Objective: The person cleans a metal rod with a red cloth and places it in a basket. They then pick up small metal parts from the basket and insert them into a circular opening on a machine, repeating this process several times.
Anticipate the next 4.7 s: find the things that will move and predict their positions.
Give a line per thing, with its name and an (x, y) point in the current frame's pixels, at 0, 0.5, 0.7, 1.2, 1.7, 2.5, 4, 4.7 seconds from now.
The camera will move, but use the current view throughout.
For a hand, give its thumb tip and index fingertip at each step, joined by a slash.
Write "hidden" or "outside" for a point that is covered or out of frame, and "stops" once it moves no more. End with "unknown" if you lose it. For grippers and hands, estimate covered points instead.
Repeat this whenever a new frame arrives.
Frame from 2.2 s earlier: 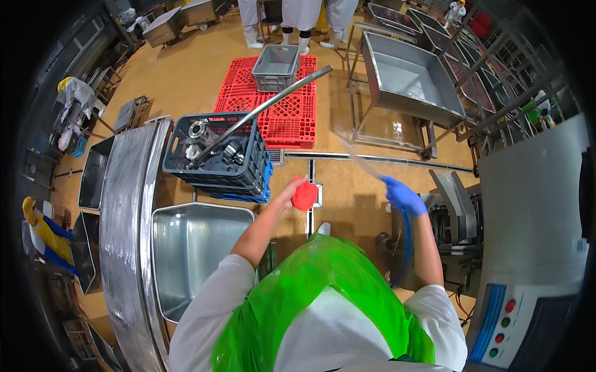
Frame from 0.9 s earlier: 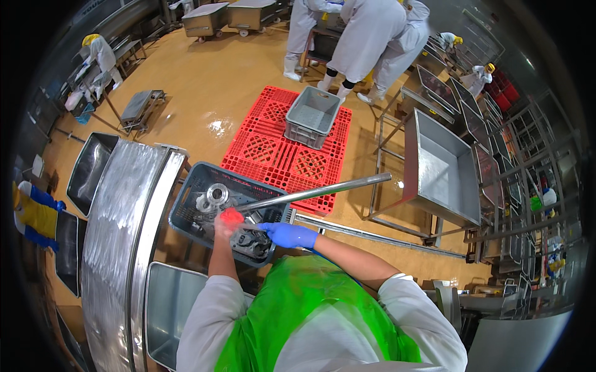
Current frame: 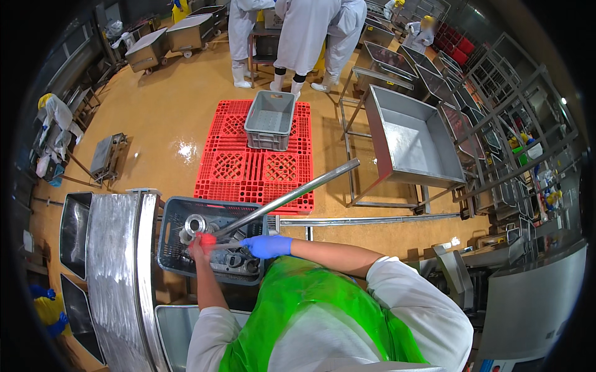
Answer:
red cloth: (204, 243) (209, 246) (204, 246) (210, 244) (216, 247) (232, 236) (212, 232) (245, 258)
blue water hose: (321, 269) (322, 261) (320, 260) hidden hidden (318, 249) (340, 238) (323, 261)
left hand: (198, 234)/(198, 234) (206, 231)/(194, 226) (196, 229)/(187, 224) (209, 230)/(204, 232) (214, 237)/(212, 236) (234, 240)/(226, 235) (213, 231)/(205, 224) (231, 254)/(231, 256)
right hand: (252, 252)/(241, 248) (256, 237)/(245, 230) (256, 240)/(244, 232) (254, 240)/(243, 234) (250, 238)/(241, 230) (257, 239)/(250, 231) (289, 221)/(283, 217) (266, 262)/(254, 260)

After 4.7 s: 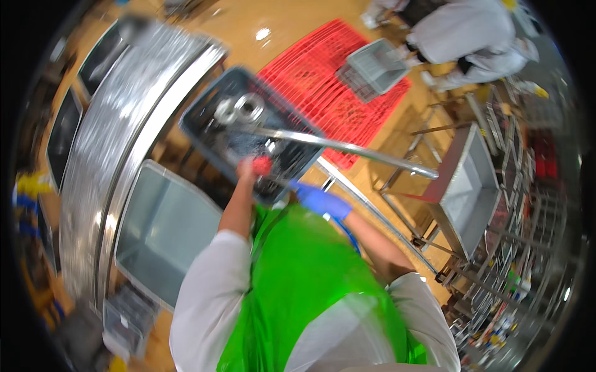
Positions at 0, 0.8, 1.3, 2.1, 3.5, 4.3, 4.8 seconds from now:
red cloth: (261, 166) (255, 156) (248, 155) (237, 179) (231, 175) stops
blue water hose: (349, 234) (335, 226) (343, 230) (347, 228) (345, 232) (345, 226) (341, 229)
left hand: (251, 155)/(250, 156) (246, 145)/(256, 146) (229, 136)/(232, 143) (232, 182)/(220, 173) (270, 157)/(266, 142) (270, 160)/(265, 152) (266, 147)/(261, 145)
right hand: (295, 196)/(283, 185) (295, 187)/(287, 172) (305, 179)/(297, 166) (308, 178)/(300, 165) (312, 190)/(302, 176) (306, 179)/(300, 168) (302, 184)/(296, 174)

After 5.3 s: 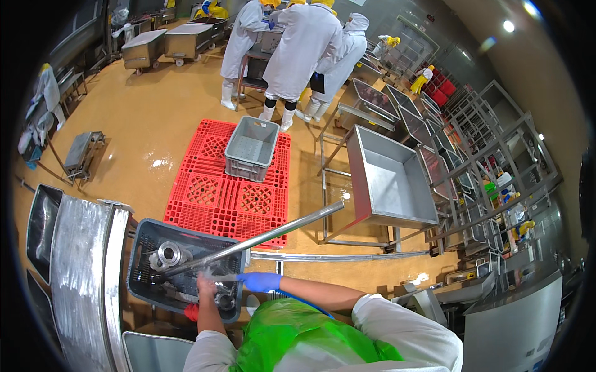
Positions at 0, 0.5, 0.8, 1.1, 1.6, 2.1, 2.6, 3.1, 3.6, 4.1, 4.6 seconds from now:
blue water hose: (309, 304) (346, 290) (370, 288) (381, 283) (388, 269) (377, 256) (375, 256) (384, 254) (382, 252) (339, 276) (332, 281)
long metal pipe: (256, 240) (255, 244) (263, 241) (263, 238) (271, 240) (269, 242) (270, 241) (261, 243) (254, 242) stops
left hand: (199, 268)/(204, 275) (267, 243)/(258, 232) (305, 240)/(298, 221) (320, 227)/(314, 216) (341, 224)/(337, 217) (329, 231)/(321, 222) (322, 234)/(312, 227) (297, 241)/(288, 232) (242, 247)/(236, 247) (194, 266)/(202, 269) (199, 273)/(202, 272)
right hand: (247, 286)/(238, 280) (306, 249)/(298, 246) (344, 241)/(335, 237) (356, 236)/(347, 232) (362, 225)/(352, 222) (346, 219)/(335, 217) (345, 220)/(335, 220) (355, 219)/(344, 217) (342, 230)/(328, 229) (284, 264)/(268, 263) (272, 260)/(257, 254)

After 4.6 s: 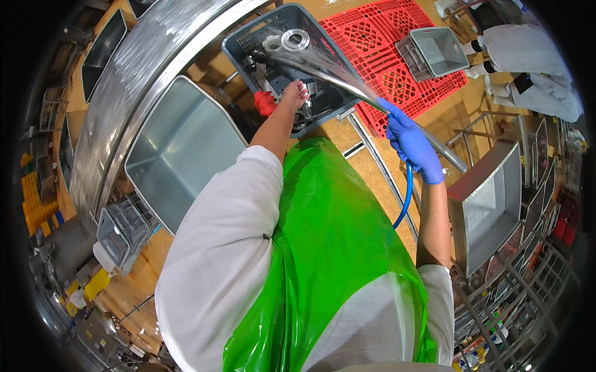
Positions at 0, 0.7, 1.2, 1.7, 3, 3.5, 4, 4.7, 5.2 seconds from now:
blue water hose: (409, 193) (388, 189) (396, 187) (384, 180) (400, 246) (366, 251) (280, 293) (249, 303) (244, 330)
left hand: (298, 81)/(301, 82) (293, 65)/(300, 67) (278, 81)/(281, 88) (298, 80)/(301, 84) (303, 68)/(302, 75) (362, 99)/(360, 105) (383, 198)/(380, 199) (300, 298)/(297, 297) (217, 344)/(213, 337)
right hand: (389, 119)/(380, 102) (356, 124)/(347, 107) (371, 125)/(363, 114) (356, 126)/(350, 109) (433, 182)/(431, 169) (394, 189)/(395, 172) (331, 281)/(338, 274) (199, 335)/(199, 336) (205, 363)/(206, 363)

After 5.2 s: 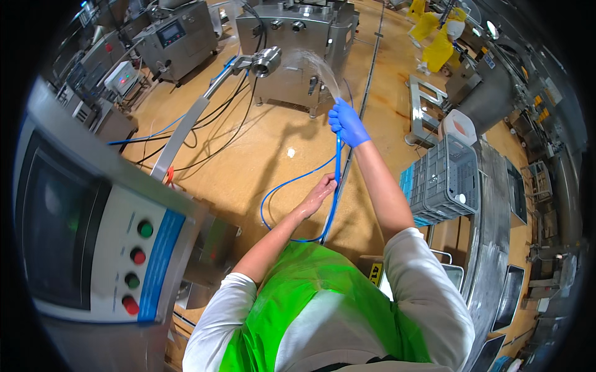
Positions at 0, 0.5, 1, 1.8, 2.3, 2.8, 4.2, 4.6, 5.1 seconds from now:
blue water hose: (303, 240) (283, 183) (371, 99) (385, 55) (428, 60) (433, 67) (401, 86) (401, 91) (405, 82)
left hand: (334, 180)/(339, 179) (368, 150)/(357, 158) (431, 99)/(424, 98) (431, 37)/(428, 39) (447, 27)/(441, 24) (394, 51)/(392, 50) (381, 93)/(378, 96) (380, 80)/(376, 83) (373, 85)/(370, 88)
right hand: (335, 102)/(334, 104) (366, 114)/(370, 116) (415, 87)/(403, 84) (420, 65)/(416, 62) (449, 44)/(447, 48) (487, 43)/(487, 36) (475, 94)/(476, 94) stops

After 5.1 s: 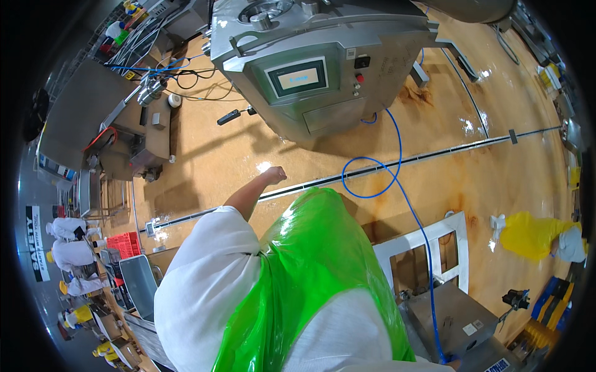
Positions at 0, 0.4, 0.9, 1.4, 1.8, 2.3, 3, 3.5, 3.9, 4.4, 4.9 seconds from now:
blue water hose: (417, 219) (417, 231) (423, 252) (400, 207) (400, 207) (400, 207) (400, 207) (400, 207) hidden hidden hidden
left hand: (286, 179)/(283, 178) (291, 176)/(286, 175) (293, 164)/(292, 163) (289, 163)/(288, 162) (242, 56)/(230, 56) (249, 39)/(247, 49) (252, 53)/(240, 54) (202, 138)/(198, 138) (213, 229)/(216, 235) (188, 245)/(192, 248) (152, 251)/(155, 252)
right hand: (448, 350)/(446, 352) (451, 354)/(448, 355) (452, 351)/(441, 355) (460, 361)/(465, 362) (491, 288)/(497, 287) (373, 142)/(378, 134) (262, 66)/(266, 55) (240, 56)/(241, 52) (219, 123)/(222, 122) (213, 129)/(214, 128) (96, 184)/(94, 183)

